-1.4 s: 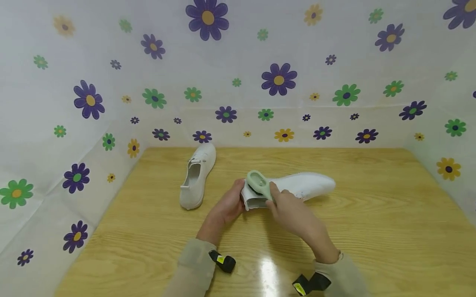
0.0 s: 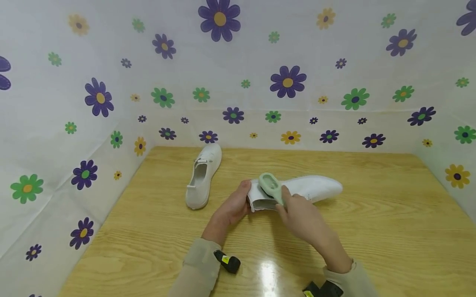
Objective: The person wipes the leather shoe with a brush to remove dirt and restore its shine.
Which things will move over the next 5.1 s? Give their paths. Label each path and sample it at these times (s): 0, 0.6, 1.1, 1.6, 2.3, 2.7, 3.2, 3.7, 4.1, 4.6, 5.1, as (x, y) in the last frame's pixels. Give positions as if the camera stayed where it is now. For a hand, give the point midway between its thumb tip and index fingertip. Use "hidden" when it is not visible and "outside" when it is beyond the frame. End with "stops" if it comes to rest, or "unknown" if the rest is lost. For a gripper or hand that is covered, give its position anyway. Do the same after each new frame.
pale green shoe brush: (276, 192) (300, 188) (298, 188) (297, 195) (327, 187) (326, 190) (325, 188) (319, 184) (315, 191) (313, 185) (306, 186)
right hand: (272, 192) (288, 192) (291, 190) (294, 192) (313, 187) (314, 188) (311, 187) (307, 187) (304, 191) (304, 188) (304, 187)

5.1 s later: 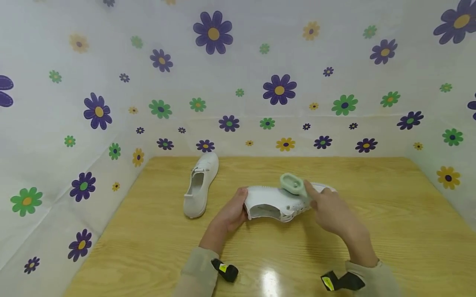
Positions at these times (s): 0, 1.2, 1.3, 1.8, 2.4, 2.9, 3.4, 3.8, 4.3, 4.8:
pale green shoe brush: (301, 190) (334, 196) (340, 192) (337, 193) (344, 192) (348, 193) (304, 193) (270, 193) (266, 197) (289, 199)
right hand: (299, 191) (322, 193) (328, 191) (325, 192) (331, 191) (335, 191) (297, 192) (265, 193) (264, 197) (287, 196)

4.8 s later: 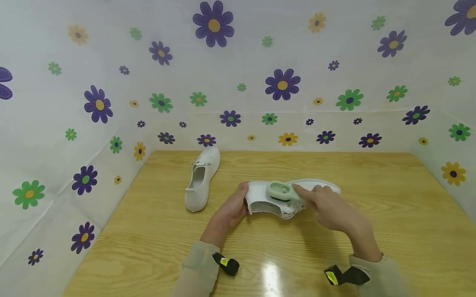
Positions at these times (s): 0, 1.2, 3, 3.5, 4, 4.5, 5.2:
pale green shoe brush: (291, 194) (347, 183) (285, 187) (352, 183) (359, 176) (347, 191) (345, 190)
right hand: (289, 191) (337, 184) (287, 185) (343, 182) (347, 184) (335, 192) (332, 192)

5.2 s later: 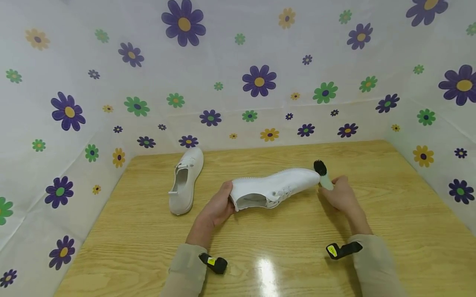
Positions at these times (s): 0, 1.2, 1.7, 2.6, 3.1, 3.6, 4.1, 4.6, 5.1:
white leather shoe: (274, 187) (275, 187) (275, 186) (267, 181) (264, 182) (263, 181) (263, 180) (264, 191) (263, 191)
left hand: (229, 180) (228, 180) (228, 179) (226, 189) (227, 192) (223, 195) (229, 194) (222, 194) (218, 190)
right hand: (314, 184) (315, 190) (315, 188) (319, 178) (318, 179) (319, 178) (320, 178) (313, 175) (290, 188)

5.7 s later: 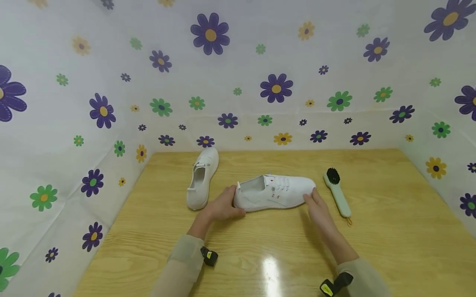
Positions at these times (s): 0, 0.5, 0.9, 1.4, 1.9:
white leather shoe: (274, 192) (262, 193) (250, 192) (234, 184) (224, 176)
left hand: (235, 195) (226, 204) (221, 214) (215, 211) (209, 202)
right hand: (299, 187) (278, 184) (255, 187) (237, 174) (224, 176)

